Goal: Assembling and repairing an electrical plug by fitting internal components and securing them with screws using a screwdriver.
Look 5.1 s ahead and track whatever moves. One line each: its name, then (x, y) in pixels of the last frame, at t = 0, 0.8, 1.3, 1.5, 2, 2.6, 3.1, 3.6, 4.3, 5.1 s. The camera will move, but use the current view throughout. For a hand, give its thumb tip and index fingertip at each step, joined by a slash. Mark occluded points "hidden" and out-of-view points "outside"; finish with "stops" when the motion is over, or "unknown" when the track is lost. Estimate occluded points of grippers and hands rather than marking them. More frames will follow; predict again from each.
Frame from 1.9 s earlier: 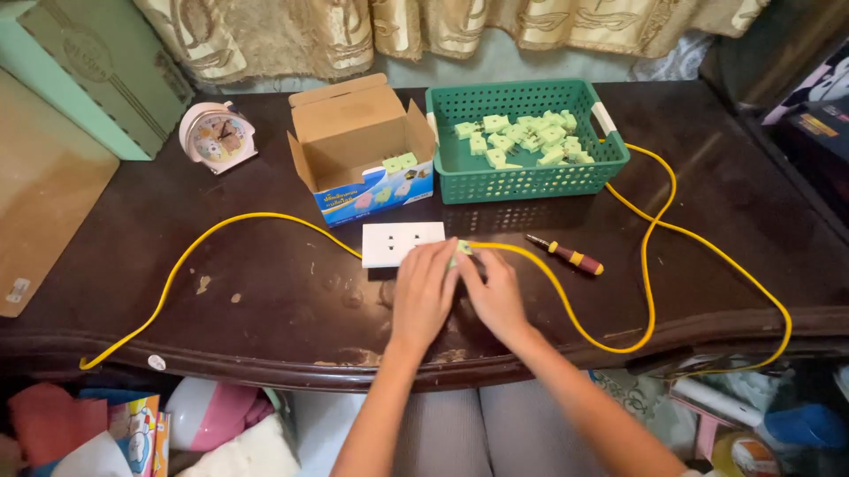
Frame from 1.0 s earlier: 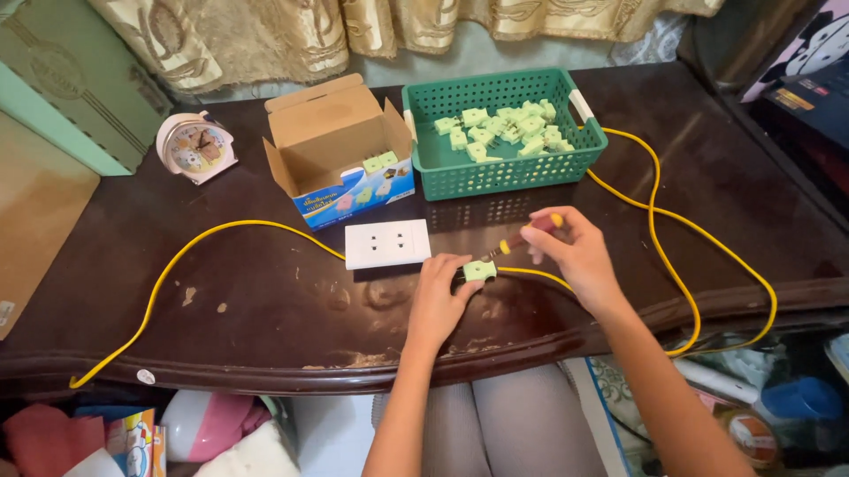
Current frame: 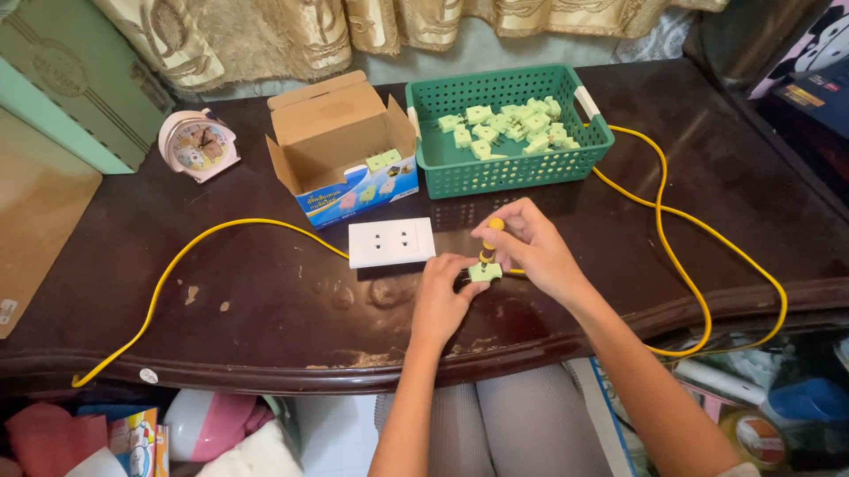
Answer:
red and yellow screwdriver: (491, 244) (490, 241) (486, 244) (490, 238) (492, 242) (493, 247) (489, 245) (490, 243) (490, 244) (513, 231)
right hand: (485, 232)/(490, 220) (493, 221)/(487, 213) (488, 218)/(479, 215) (501, 210)/(482, 201) (503, 213)/(489, 205) (492, 224)/(500, 217) (488, 226)/(494, 219) (495, 221)/(488, 216) (506, 217)/(489, 210) (531, 206)/(526, 202)

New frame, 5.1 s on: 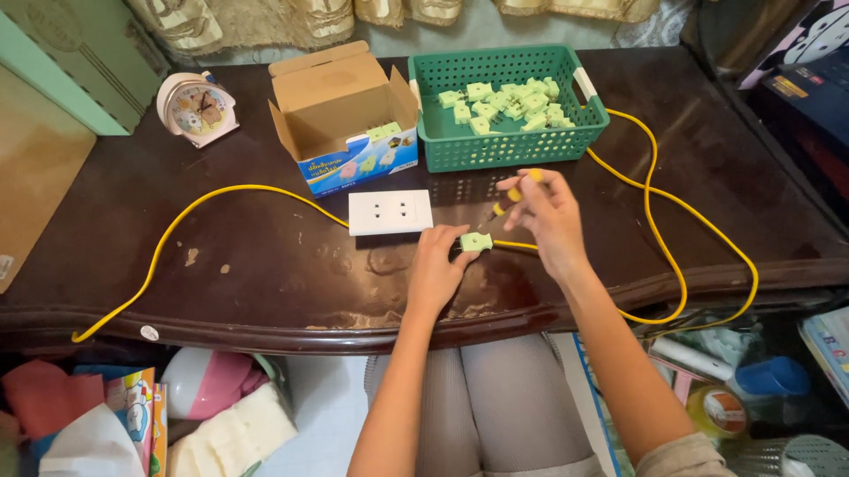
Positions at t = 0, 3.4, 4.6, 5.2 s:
red and yellow screwdriver: (508, 200) (531, 212) (520, 213) (520, 213)
light green plug housing: (475, 241) (492, 235) (469, 256) (471, 253)
left hand: (477, 255)/(468, 230) (580, 374)/(582, 335) (474, 270)/(465, 251) (470, 246)/(477, 240)
right hand: (526, 178)/(521, 174) (546, 216)/(550, 208) (490, 259)/(495, 258) (492, 259)/(498, 260)

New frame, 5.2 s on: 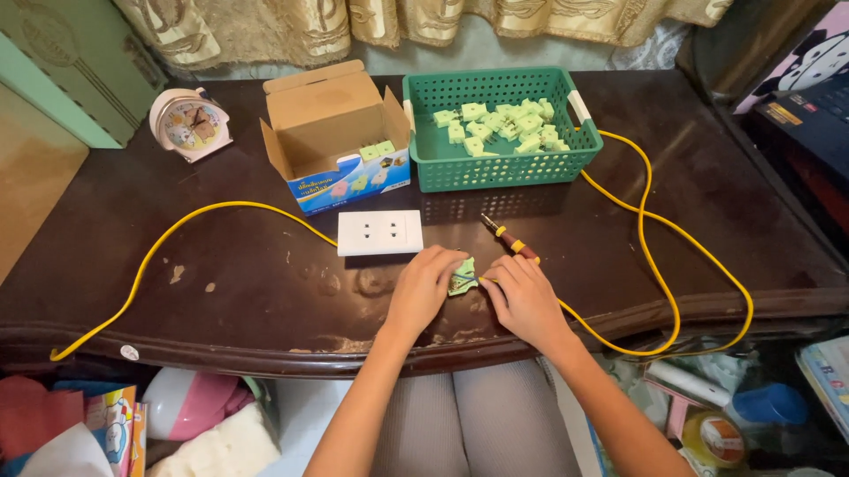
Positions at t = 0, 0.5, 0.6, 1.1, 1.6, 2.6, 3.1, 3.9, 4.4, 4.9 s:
red and yellow screwdriver: (511, 240) (511, 240) (511, 240) (511, 240) (511, 240) (511, 240) (511, 240) (501, 236) (486, 257) (481, 261)
small metal plug prong: hidden hidden hidden hidden hidden hidden (454, 263) (438, 243) stops
left hand: (461, 268)/(468, 262) (472, 298)/(461, 258) (471, 298)/(460, 256) (449, 279)/(444, 265) (462, 289)/(454, 249) (457, 274)/(460, 267) (453, 266)/(459, 259) (434, 248)/(432, 241) stops
right hand: (482, 283)/(488, 283) (489, 280)/(490, 280) (490, 277)/(491, 277) (495, 273)/(496, 273) (496, 271)/(498, 271) (495, 274)/(495, 272) (494, 277)/(491, 274) (495, 245)/(514, 240) (472, 265)/(484, 248) (471, 267)/(477, 253)

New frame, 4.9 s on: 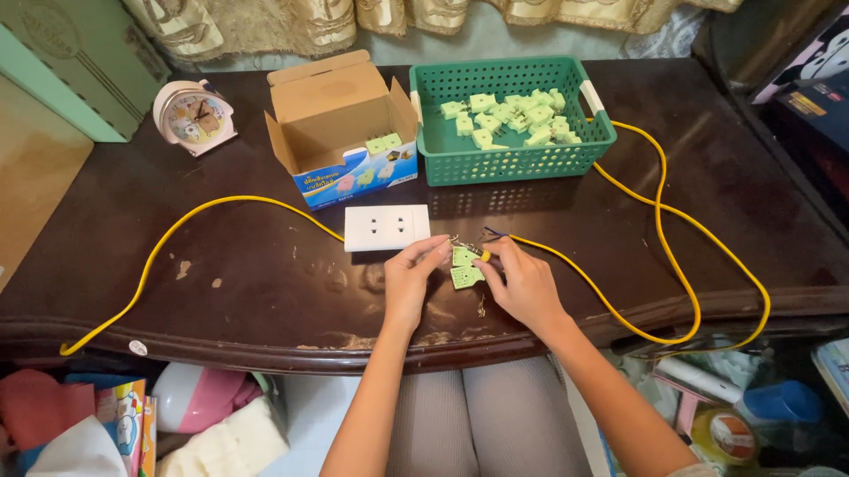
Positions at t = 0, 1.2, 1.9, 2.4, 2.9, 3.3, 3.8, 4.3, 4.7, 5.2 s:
left hand: (447, 248)/(444, 235) (456, 251)/(453, 242) (462, 257)/(456, 246) stops

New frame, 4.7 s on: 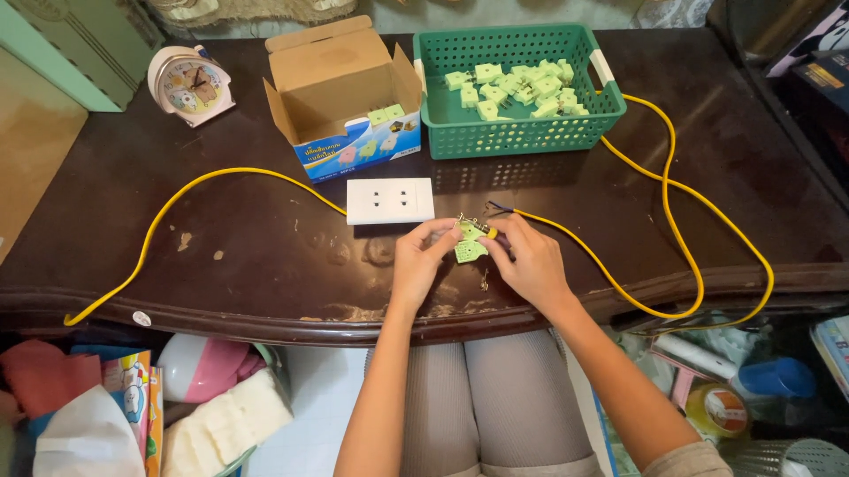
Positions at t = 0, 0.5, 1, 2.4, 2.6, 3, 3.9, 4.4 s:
small metal plug prong: (460, 220) (463, 222) (460, 220) (459, 224) (458, 225) (454, 225) (461, 248) hidden
left hand: (461, 232)/(458, 220) (462, 234)/(461, 223) (460, 232)/(457, 222) (459, 236)/(459, 221) (458, 237)/(458, 221) (453, 234)/(454, 222) (445, 259)/(457, 257) (454, 268)/(472, 260)

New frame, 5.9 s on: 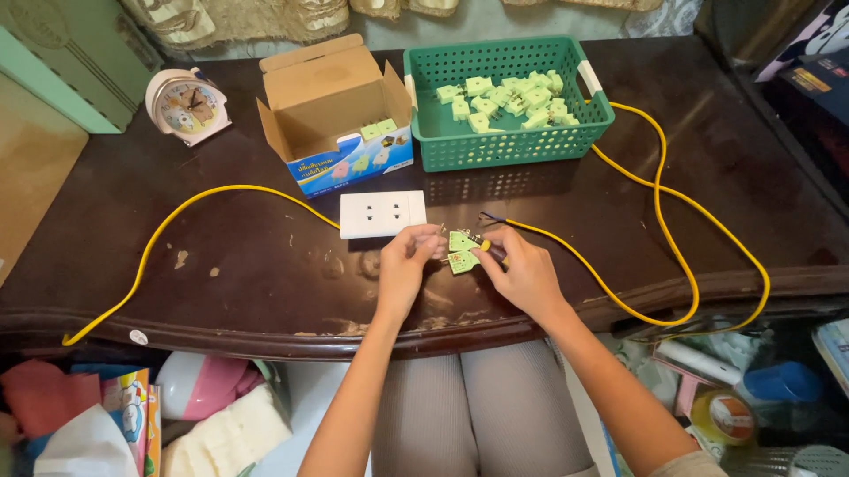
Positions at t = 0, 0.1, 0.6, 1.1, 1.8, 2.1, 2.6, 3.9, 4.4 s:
left hand: (435, 239)/(439, 229) (439, 238)/(441, 228) (444, 242)/(446, 232) (452, 242)/(452, 232) stops
right hand: (476, 253)/(487, 239) (477, 254)/(485, 243) (477, 249)/(481, 239) (476, 261)/(485, 235) (474, 246)/(482, 227) (483, 254)/(493, 243) (478, 240)/(482, 226) (470, 251)/(478, 223) (476, 246)/(486, 236)

